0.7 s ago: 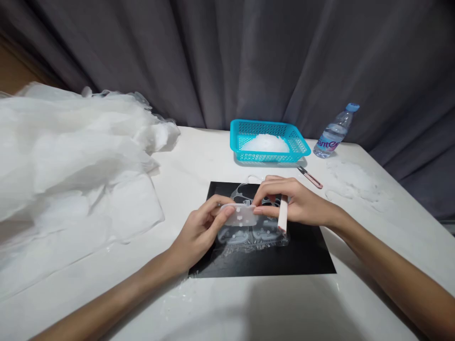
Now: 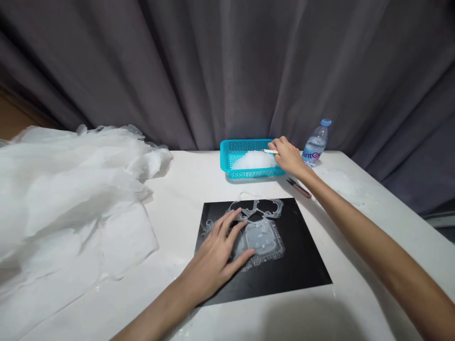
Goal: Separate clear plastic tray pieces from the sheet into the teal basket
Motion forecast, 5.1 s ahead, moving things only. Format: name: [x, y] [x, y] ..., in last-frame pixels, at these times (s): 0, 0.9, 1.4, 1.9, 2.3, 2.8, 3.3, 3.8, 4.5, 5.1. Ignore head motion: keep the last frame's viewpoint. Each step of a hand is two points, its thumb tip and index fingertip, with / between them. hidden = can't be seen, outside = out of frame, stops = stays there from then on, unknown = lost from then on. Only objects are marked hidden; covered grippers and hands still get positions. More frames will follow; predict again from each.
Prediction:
clear plastic tray piece: [261, 239] [266, 234] [265, 232] [265, 232] [265, 232] [265, 232] [265, 232] [264, 217] [254, 246] [254, 236]
white craft knife: [272, 152] [312, 253] [309, 253] [309, 255] [308, 255] [318, 248] [309, 258] [303, 216] [313, 260] [291, 264]
left hand: [251, 252]/[250, 225] [269, 278]/[277, 255] [268, 293]/[277, 257] [270, 303]/[278, 258] [270, 306]/[276, 257] [269, 306]/[276, 256] [269, 308]/[278, 255] [262, 297]/[274, 257] [267, 235]/[263, 245] [262, 227]/[261, 228]
right hand: [269, 145]/[269, 151] [285, 256]/[281, 256] [282, 258]/[279, 259] [282, 259]/[278, 260] [281, 259]/[277, 260] [289, 254]/[286, 256] [282, 259]/[275, 258] [274, 210]/[269, 216] [272, 259]/[256, 253] [267, 249]/[269, 249]

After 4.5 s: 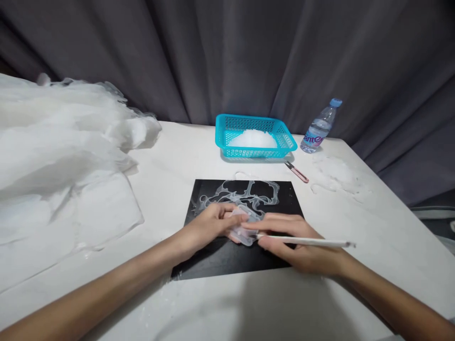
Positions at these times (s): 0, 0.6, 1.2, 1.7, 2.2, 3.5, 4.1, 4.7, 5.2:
clear plastic tray piece: [244, 225] [245, 215] [245, 217] [246, 219] [247, 228] [244, 230] [242, 231] [243, 242] [249, 243]
white craft knife: [304, 242] [280, 244] [286, 241] [283, 245] [279, 227] [266, 210] [276, 227] [285, 238] [287, 216]
left hand: [258, 215]/[252, 225] [254, 207]/[252, 208] [258, 220]/[252, 212] [258, 221]/[252, 211] [262, 230]/[257, 222] [242, 223]/[246, 230] [251, 215]/[245, 223] [258, 236]/[244, 223] [264, 245]/[250, 232]
right hand: [262, 238]/[245, 232] [256, 229]/[259, 229] [264, 229]/[264, 229] [263, 223]/[264, 226] [272, 215]/[270, 214] [259, 201]/[260, 206] [256, 224]/[255, 227] [260, 233]/[251, 223] [274, 197]/[269, 191]

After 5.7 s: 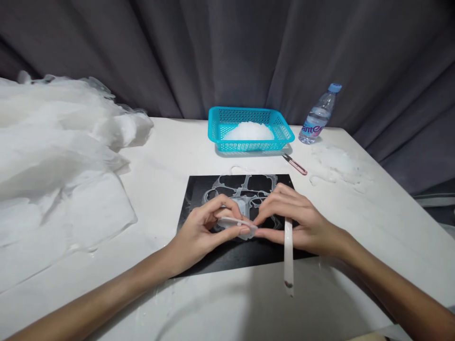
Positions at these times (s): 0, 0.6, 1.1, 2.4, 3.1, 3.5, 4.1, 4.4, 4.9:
clear plastic tray piece: [240, 207] [240, 207] [240, 207] [240, 207] [240, 207] [240, 207] [227, 214] [240, 188] [217, 228]
clear plastic sheet with cutouts: [240, 197] [240, 197] [240, 197] [240, 197] [240, 197] [240, 197] [240, 197] [241, 205] [229, 202]
white craft knife: [289, 254] [280, 248] [271, 115] [272, 234] [280, 238] [279, 235] [271, 251] [285, 186] [266, 277]
left hand: [248, 229]/[239, 221] [244, 225]/[237, 218] [230, 245]/[240, 218] [220, 283]/[241, 237] [220, 281]/[242, 238] [220, 279]/[241, 238] [220, 269]/[237, 241] [221, 264]/[237, 242] [223, 211]/[236, 227]
right hand: [257, 235]/[257, 230] [261, 213]/[260, 215] [269, 103]/[270, 114] [241, 240]/[241, 242] [249, 236]/[249, 243] [246, 238]/[248, 240] [239, 234]/[231, 229] [253, 180]/[251, 187] [229, 260]/[214, 248]

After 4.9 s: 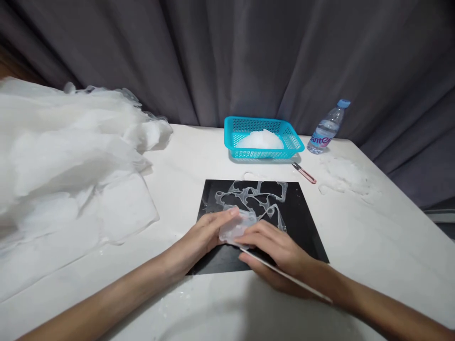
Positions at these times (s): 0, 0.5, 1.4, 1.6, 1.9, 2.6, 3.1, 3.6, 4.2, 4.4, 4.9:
clear plastic tray piece: [238, 226] [232, 221] [243, 211] [240, 213] [236, 216] [238, 224] [248, 243] [246, 247] [244, 237] [242, 231] [244, 247]
clear plastic sheet with cutouts: [254, 202] [254, 202] [254, 202] [254, 202] [254, 202] [258, 205] [256, 200] [256, 200] [264, 212] [264, 206] [264, 206]
white craft knife: [283, 274] [277, 254] [281, 249] [273, 263] [272, 264] [273, 224] [283, 244] [282, 237] [272, 219] [288, 219] [279, 248]
left hand: [241, 211]/[251, 227] [246, 220]/[242, 209] [245, 219]/[245, 216] [248, 221]/[246, 226] [248, 222]/[243, 230] [254, 226]/[246, 233] [254, 233]/[245, 257] [253, 238]/[247, 249] [241, 240]/[250, 239] [243, 222]/[232, 226] [250, 235]/[250, 237]
right hand: [248, 257]/[234, 245] [251, 232]/[250, 215] [255, 223]/[256, 224] [254, 230]/[257, 235] [252, 233]/[252, 238] [269, 209]/[269, 210] [252, 224]/[241, 212] [255, 231]/[257, 236] [265, 203]/[265, 208] [265, 206]/[259, 200] [257, 236]/[257, 241]

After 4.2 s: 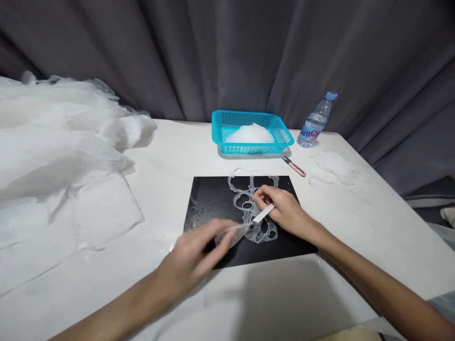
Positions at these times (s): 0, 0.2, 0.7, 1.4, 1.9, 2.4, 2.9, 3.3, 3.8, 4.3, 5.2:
clear plastic tray piece: [232, 235] [231, 229] [234, 244] [235, 232] [232, 229] [230, 224] [232, 228] [235, 230] [229, 228] [231, 232] [229, 239]
clear plastic sheet with cutouts: [254, 207] [252, 202] [252, 202] [261, 200] [325, 154] [332, 170] stops
white craft knife: [262, 214] [278, 213] [269, 242] [281, 203] [353, 147] [312, 194] [268, 259] [274, 248] [271, 246] [272, 255] [275, 238]
left hand: [231, 237]/[240, 236] [233, 219]/[221, 224] [240, 231]/[240, 233] [230, 223]/[230, 226] [224, 219]/[229, 220] [225, 216]/[231, 216] [228, 219]/[228, 221] [226, 218]/[226, 223] [226, 219]/[223, 212] [229, 227]/[231, 230] [234, 237]/[239, 237]
right hand: [255, 199]/[256, 203] [255, 202]/[249, 197] [247, 232]/[248, 237] [264, 194]/[267, 173] [333, 144]/[331, 149] [290, 179]/[289, 174] [246, 226]/[239, 225] [248, 220]/[243, 224] [245, 228]/[243, 209] [247, 227]/[243, 224] [255, 215]/[254, 210]

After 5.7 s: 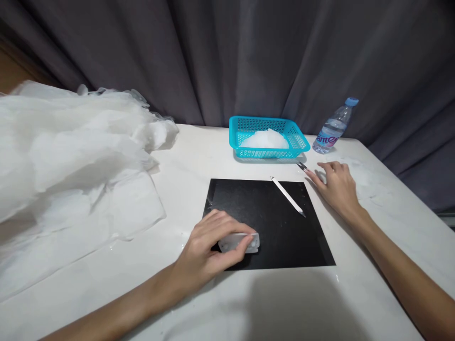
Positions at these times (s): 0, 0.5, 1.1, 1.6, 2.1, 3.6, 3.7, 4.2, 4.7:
pink thread snips: [306, 170] [315, 167] [272, 232] [266, 234] [265, 235] [305, 180] [304, 180] [304, 178] [309, 174]
right hand: [310, 172]/[315, 167] [320, 171]/[318, 174] [277, 230]/[261, 233] [273, 233]/[256, 230] [273, 236]/[257, 233] [308, 179]/[304, 192] [307, 181]/[302, 191] [306, 179]/[300, 177] [309, 175]/[307, 171]

